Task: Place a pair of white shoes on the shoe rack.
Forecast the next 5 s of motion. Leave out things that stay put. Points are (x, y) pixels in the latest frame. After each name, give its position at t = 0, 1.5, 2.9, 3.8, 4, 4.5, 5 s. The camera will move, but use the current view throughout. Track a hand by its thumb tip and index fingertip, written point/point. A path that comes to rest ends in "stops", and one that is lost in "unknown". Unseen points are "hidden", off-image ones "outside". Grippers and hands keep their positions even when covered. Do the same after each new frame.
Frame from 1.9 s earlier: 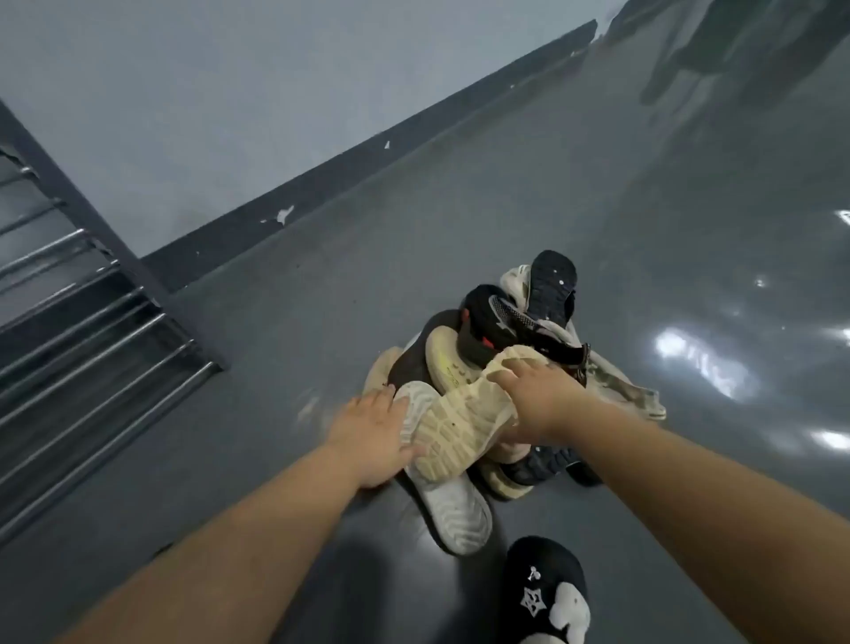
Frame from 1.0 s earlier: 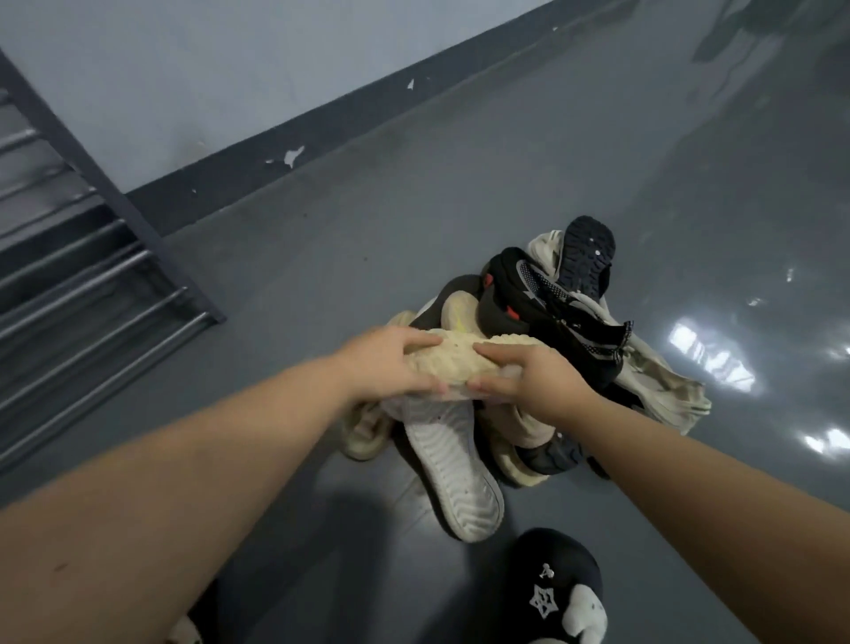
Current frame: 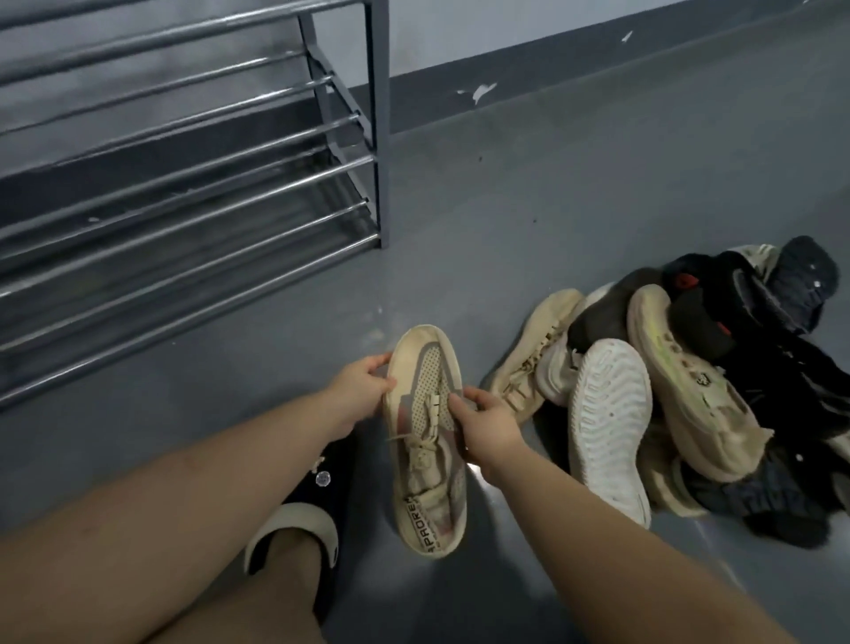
beige sneaker with mauve panels: (426, 438) (434, 477) stops
white sneaker with black label: (610, 428) (619, 442) (614, 414) (583, 398) (559, 423) (572, 609) (541, 580)
left hand: (393, 384)/(392, 359) (606, 380)/(567, 346) (635, 300)/(609, 325) (562, 322)/(547, 318) (536, 325)/(528, 319) (564, 486)/(540, 455) (532, 500)/(513, 491)
right hand: (447, 396)/(450, 395) (684, 399)/(682, 368) (679, 333)/(594, 340) (617, 316)/(597, 316) (610, 331)/(587, 329) (641, 501)/(608, 485) (593, 518)/(576, 520)

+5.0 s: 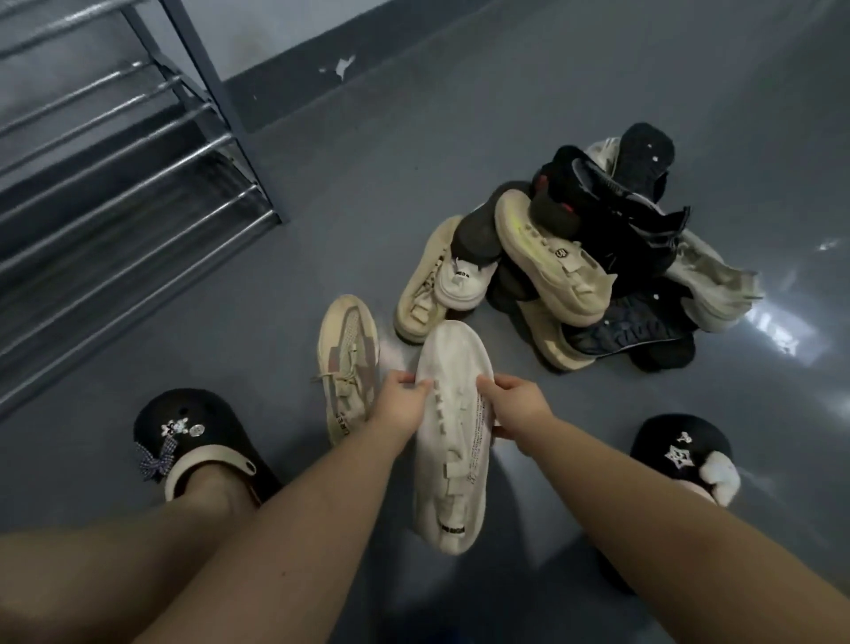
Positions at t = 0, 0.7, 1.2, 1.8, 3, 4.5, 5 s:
beige sneaker with yellow-green stripe: (552, 258) (552, 258) (552, 258) (554, 257) (353, 229) (352, 297) (352, 297)
left hand: (429, 376)/(419, 378) (436, 389)/(433, 380) (509, 294)/(494, 279) (562, 289)/(530, 283) (305, 259)/(317, 267) (278, 276)/(285, 255) (544, 217)/(528, 207)
right hand: (480, 376)/(472, 385) (473, 389)/(480, 378) (554, 273)/(563, 250) (597, 299)/(613, 277) (346, 282)/(346, 269) (351, 302)/(358, 282) (601, 229)/(598, 207)

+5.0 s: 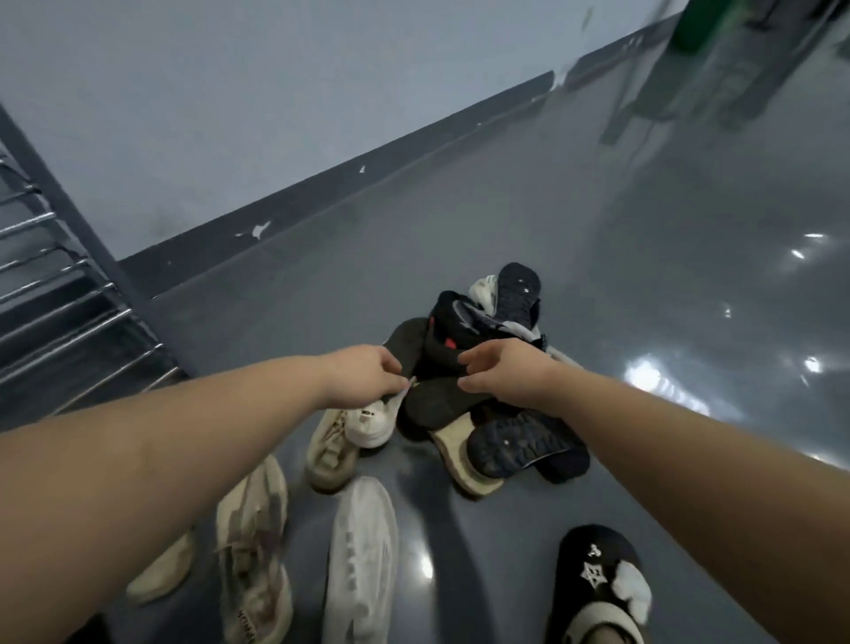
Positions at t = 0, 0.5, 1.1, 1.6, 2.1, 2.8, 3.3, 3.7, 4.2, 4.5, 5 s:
black sneaker with green accents: (521, 442) (521, 442) (519, 439) (521, 441) (537, 431) (417, 372) (379, 392) (381, 366) (368, 373) (373, 400) (435, 543)
left hand: (408, 377)/(401, 364) (496, 404)/(484, 398) (484, 441)/(468, 427) (490, 450)/(472, 432) (530, 443)/(516, 414) (406, 391)/(405, 330) (352, 463)/(376, 378) (307, 342)/(296, 353) (294, 456)/(319, 417) (303, 491)/(323, 428) (402, 623)/(400, 567)
right hand: (456, 383)/(456, 359) (534, 392)/(529, 374) (522, 455)/(532, 438) (518, 446)/(533, 457) (533, 397)/(529, 428) (418, 339)/(386, 368) (374, 381)/(367, 390) (389, 398)/(397, 363) (374, 419)/(406, 360) (391, 457)/(381, 393) (469, 590)/(457, 526)

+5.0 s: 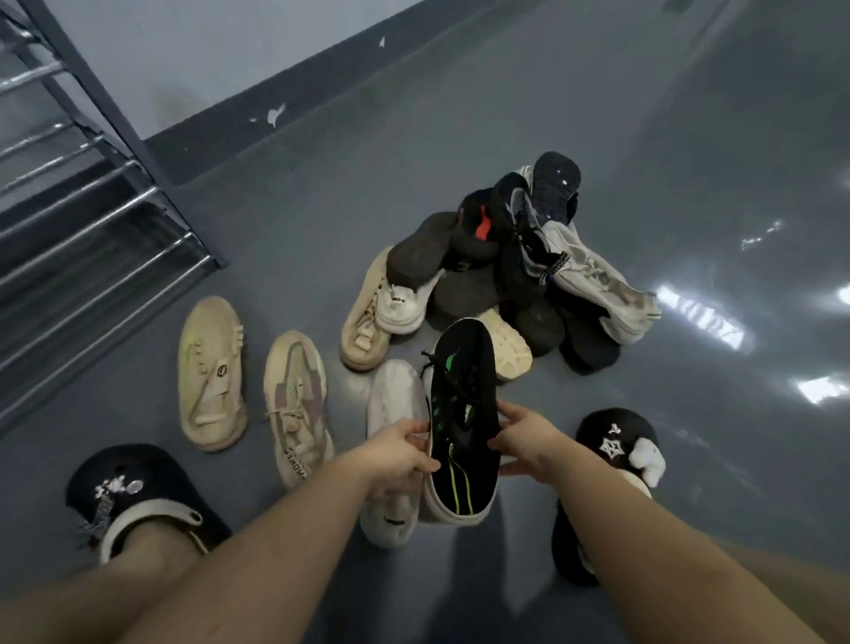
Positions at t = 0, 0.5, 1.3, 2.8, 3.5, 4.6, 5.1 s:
black sneaker with green accents: (461, 420) (468, 465) (466, 456) stops
black sneaker with orange marks: (424, 248) (424, 248) (424, 248) (421, 228) (385, 373) (561, 461) (550, 477)
left hand: (436, 469)/(433, 430) (444, 521)/(441, 475) (414, 327)/(404, 309) (422, 260)/(409, 225) (371, 403)/(387, 403) (536, 493)/(527, 474) (524, 472)/(515, 456)
right hand: (496, 449)/(486, 400) (496, 500)/(489, 453) (467, 304)/(485, 271) (428, 229)/(415, 261) (419, 407)/(394, 402) (577, 517)/(560, 496) (559, 502)/(576, 477)

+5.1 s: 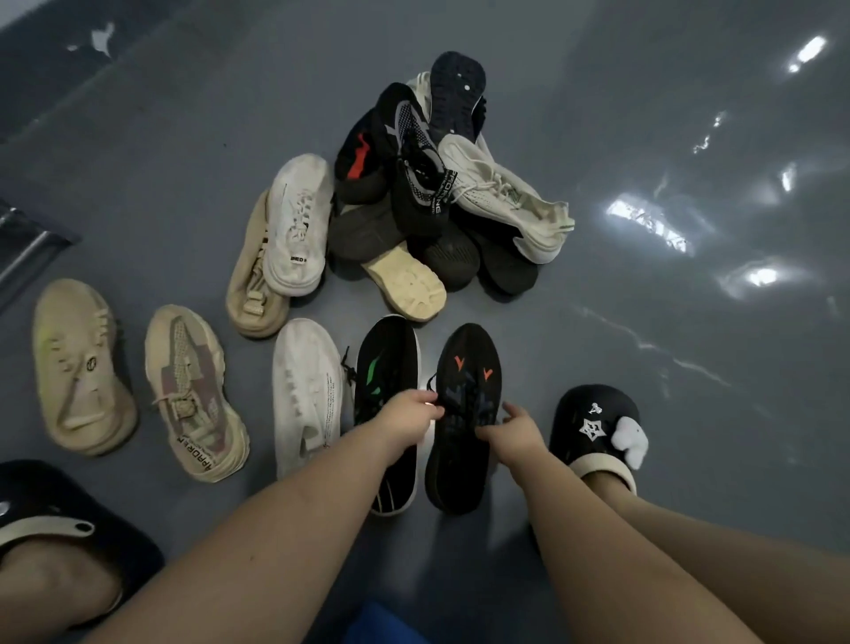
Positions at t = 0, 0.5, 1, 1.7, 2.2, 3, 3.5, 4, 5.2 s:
white sneaker with black label: (308, 396) (308, 396) (308, 396) (308, 396) (308, 396) (308, 396) (303, 414) (293, 418) hidden
black sneaker with orange marks: (464, 416) (438, 421) stops
white sneaker with black label: (297, 223) (297, 223) (297, 223) (298, 213) (298, 229) (236, 425) (239, 435) (231, 438) hidden
left hand: (440, 414)/(435, 399) (386, 286)/(384, 273) (392, 248)/(387, 245) (299, 221)/(293, 207) (280, 257)/(279, 257) (209, 478)/(219, 458) (210, 491)/(215, 470) (197, 491)/(207, 465) unknown
right hand: (479, 437)/(499, 408) (432, 244)/(457, 209) (422, 230)/(450, 214) (352, 251)/(372, 257) (308, 270)/(312, 273) (265, 479)/(283, 449) (309, 465)/(319, 447) (296, 469)/(324, 425) unknown

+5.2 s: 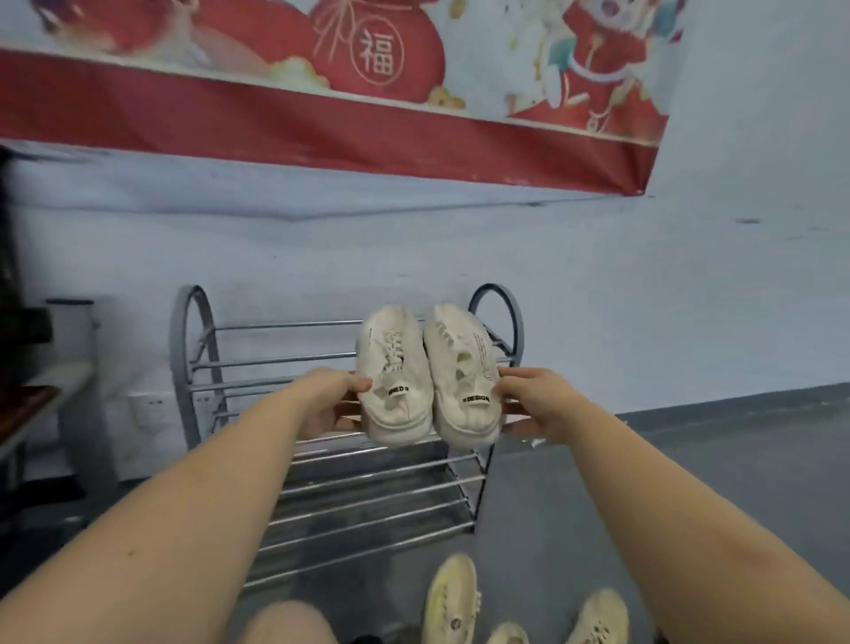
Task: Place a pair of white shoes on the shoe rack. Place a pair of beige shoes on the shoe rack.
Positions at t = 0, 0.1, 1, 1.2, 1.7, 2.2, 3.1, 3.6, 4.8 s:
white sneaker with black label: (462, 373) (427, 351) (313, 336) (312, 338) (316, 336) (316, 336) hidden hidden hidden
white sneaker with black label: (394, 373) (357, 352) (257, 339) (254, 341) (253, 339) (259, 343) hidden hidden hidden
left hand: (370, 386)/(379, 392) (334, 365)/(344, 371) (236, 349)/(247, 352) (233, 347)/(242, 352) (242, 328)/(232, 332) (453, 342)/(452, 309) outside/(818, 636) outside outside
right hand: (495, 400)/(474, 381) (457, 371)/(438, 358) (341, 343)/(326, 343) (336, 342)/(326, 347) (338, 325)/(349, 324) (493, 356)/(507, 314) outside outside outside

